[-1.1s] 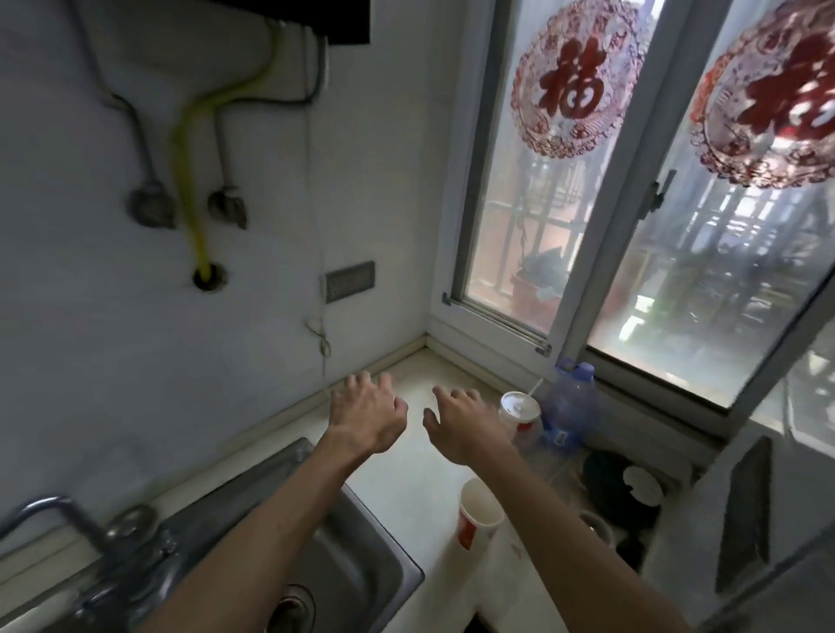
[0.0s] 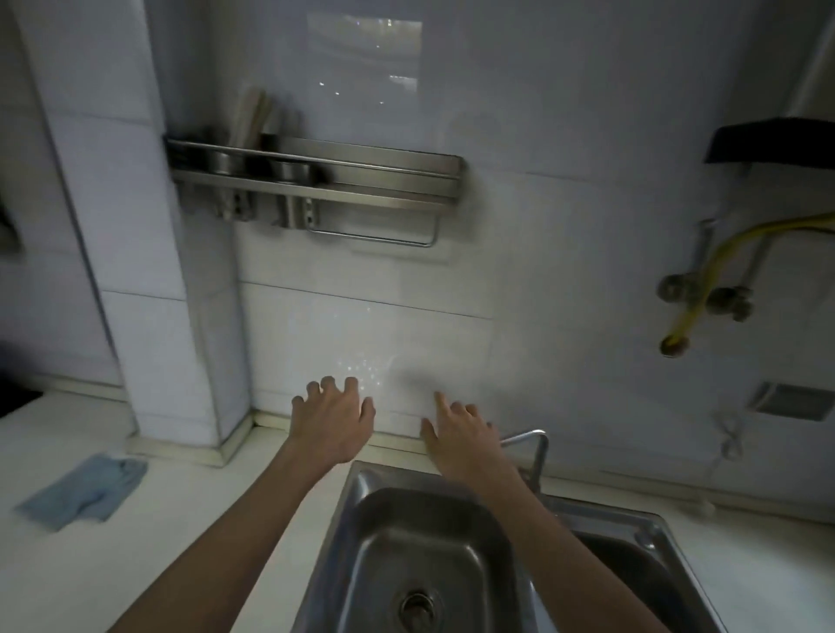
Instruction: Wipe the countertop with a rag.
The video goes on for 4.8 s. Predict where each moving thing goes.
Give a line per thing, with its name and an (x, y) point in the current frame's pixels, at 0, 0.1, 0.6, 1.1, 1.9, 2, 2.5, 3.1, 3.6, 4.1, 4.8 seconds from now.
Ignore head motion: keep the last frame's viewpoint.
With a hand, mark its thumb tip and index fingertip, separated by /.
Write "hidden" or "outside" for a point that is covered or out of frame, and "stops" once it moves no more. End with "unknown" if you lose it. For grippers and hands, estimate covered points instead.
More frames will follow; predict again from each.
blue rag: (85, 491) (85, 491) (85, 491) (85, 491) (85, 491) (85, 491) (85, 491) (88, 489) (47, 478) outside outside
left hand: (366, 397)/(348, 393) (317, 398)/(301, 394) (19, 411)/(5, 406) outside outside outside outside outside stops
right hand: (421, 418)/(434, 395) (375, 415)/(392, 392) (112, 420)/(143, 397) outside (41, 422)/(63, 423) (42, 427)/(66, 427) (30, 467)/(69, 460) (69, 472)/(114, 456) (12, 469)/(61, 451) outside outside

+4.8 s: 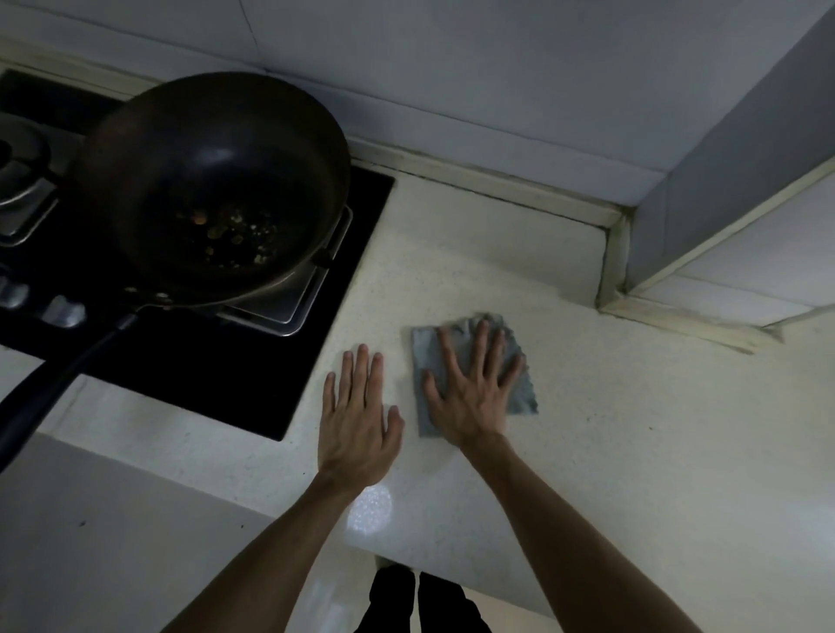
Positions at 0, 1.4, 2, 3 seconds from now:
blue rag: (471, 373) (532, 395) (550, 406) (591, 423)
right hand: (422, 373)/(449, 327) (492, 392)/(516, 345) (503, 396)/(541, 354) (549, 414)/(575, 368)

